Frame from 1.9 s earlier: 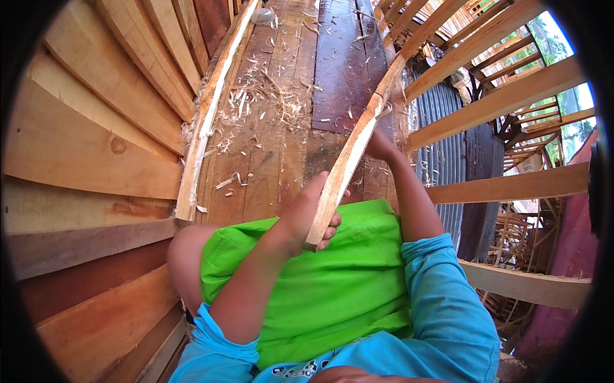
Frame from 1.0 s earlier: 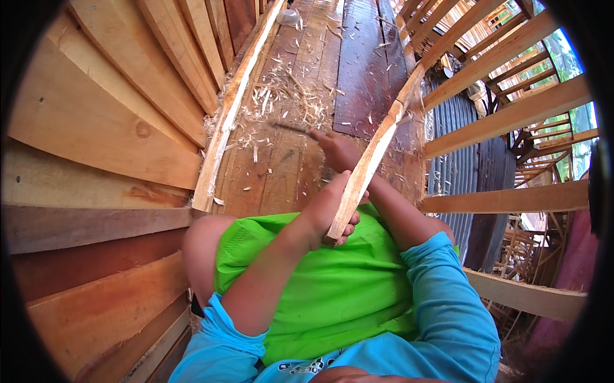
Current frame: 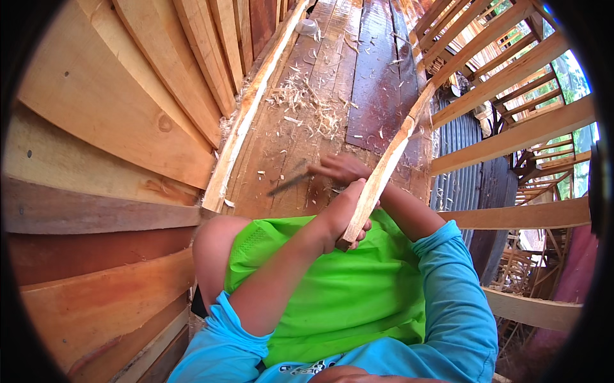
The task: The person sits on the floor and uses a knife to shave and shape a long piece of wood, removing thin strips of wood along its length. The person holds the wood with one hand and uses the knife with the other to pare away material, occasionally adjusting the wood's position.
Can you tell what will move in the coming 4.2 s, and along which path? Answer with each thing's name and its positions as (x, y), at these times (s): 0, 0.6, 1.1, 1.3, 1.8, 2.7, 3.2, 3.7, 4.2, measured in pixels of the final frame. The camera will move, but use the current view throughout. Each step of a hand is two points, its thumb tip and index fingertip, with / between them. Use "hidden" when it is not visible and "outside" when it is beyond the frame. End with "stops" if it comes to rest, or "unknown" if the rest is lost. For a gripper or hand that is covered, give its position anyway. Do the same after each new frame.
dark-handled knife: (297, 179) (350, 140) (346, 135) hidden hidden hidden hidden hidden hidden
left hand: (364, 178)/(380, 207) (363, 178)/(380, 207) (361, 179)/(378, 207) (365, 182)/(380, 208) (362, 177)/(376, 203) (361, 173)/(376, 201) (350, 161)/(370, 188) (346, 159)/(367, 184) (342, 158)/(365, 184)
right hand: (331, 164)/(316, 159) (373, 132)/(365, 125) (370, 132)/(367, 129) (369, 152)/(375, 144) (359, 175)/(367, 168) (342, 197)/(343, 195) (333, 196)/(340, 185) (319, 191)/(325, 181) (351, 183)/(356, 179)

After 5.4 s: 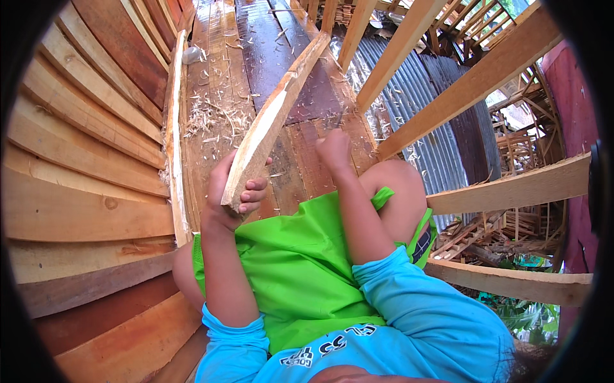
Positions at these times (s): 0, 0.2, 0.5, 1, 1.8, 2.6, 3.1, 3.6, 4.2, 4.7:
long carved wooden stick: (275, 106) (287, 102) (284, 106) (303, 116) (304, 116) (299, 114) (301, 112) (294, 114) (294, 109) (295, 109)
dark-handled knife: hidden hidden (319, 131) (303, 139) (277, 153) (231, 152) (238, 147) (244, 124) hidden hidden
pile of wood shavings: (213, 119) (213, 119) (213, 119) (213, 119) (213, 119) (205, 128) (206, 133) stops
left hand: (239, 149)/(271, 159) (245, 146)/(277, 157) (251, 149)/(283, 161) (289, 159)/(318, 173) (290, 156)/(318, 171) (286, 156)/(314, 170) (285, 155)/(315, 169) (282, 154)/(310, 169) stops
right hand: (326, 141)/(330, 143) (330, 145)/(335, 146) (309, 144)/(311, 144) (282, 170)/(286, 169) (258, 168)/(265, 166) (232, 161)/(238, 157) (236, 151)/(239, 151) (247, 129)/(250, 131) (248, 128)/(253, 127) (242, 127)/(248, 126)

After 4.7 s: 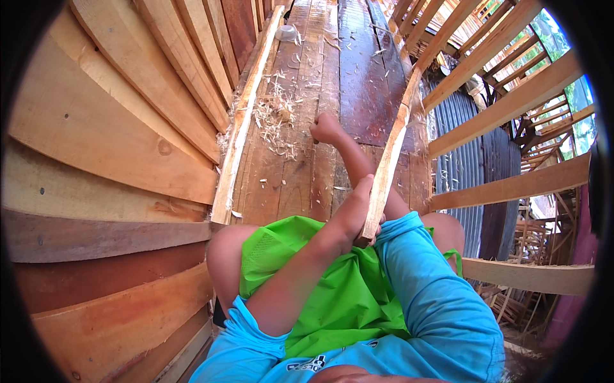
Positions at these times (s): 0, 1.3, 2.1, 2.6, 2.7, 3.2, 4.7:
dark-handled knife: hidden (355, 136) (330, 168) (330, 167) (333, 168) (334, 170) (313, 163)
right hand: (313, 128)/(317, 129) (347, 154)/(348, 157) (328, 174)/(334, 173) (323, 174)/(328, 172) (324, 176)/(330, 175) (322, 176)/(328, 174) (309, 171)/(315, 171)

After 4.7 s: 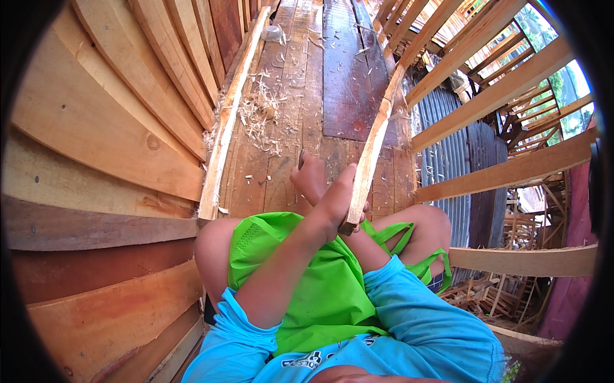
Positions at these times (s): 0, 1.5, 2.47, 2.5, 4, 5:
dark-handled knife: (302, 158) (303, 137) (287, 123) (287, 125) (292, 123) (301, 120)
right hand: (299, 165)/(304, 165) (321, 129)/(313, 123) (304, 126)/(301, 120) (305, 127)/(301, 121) (309, 125)/(305, 118) (320, 111)/(312, 107)

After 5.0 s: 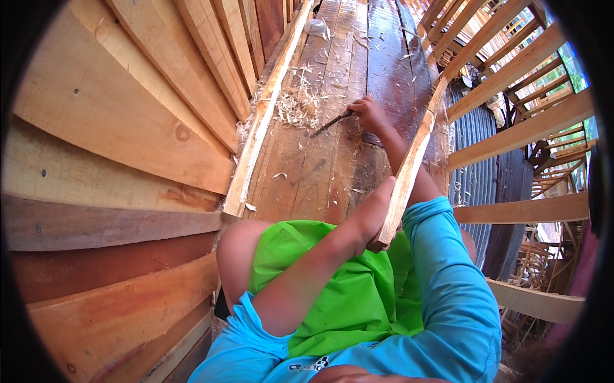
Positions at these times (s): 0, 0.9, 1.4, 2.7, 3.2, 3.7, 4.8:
dark-handled knife: (335, 122) (339, 117) (335, 110) (316, 113) (297, 177) (287, 196) (402, 153)
left hand: (393, 176)/(406, 202) (392, 173)/(405, 199) (392, 174)/(405, 199) (390, 176)/(403, 201) (392, 177)/(402, 204) (391, 176)/(401, 204) (369, 162)/(388, 188)
right hand: (356, 115)/(348, 110) (360, 106)/(348, 102) (362, 103)/(349, 98) (348, 111)/(338, 105) (330, 160)/(319, 159) (321, 177)/(308, 175) (406, 166)/(405, 163)

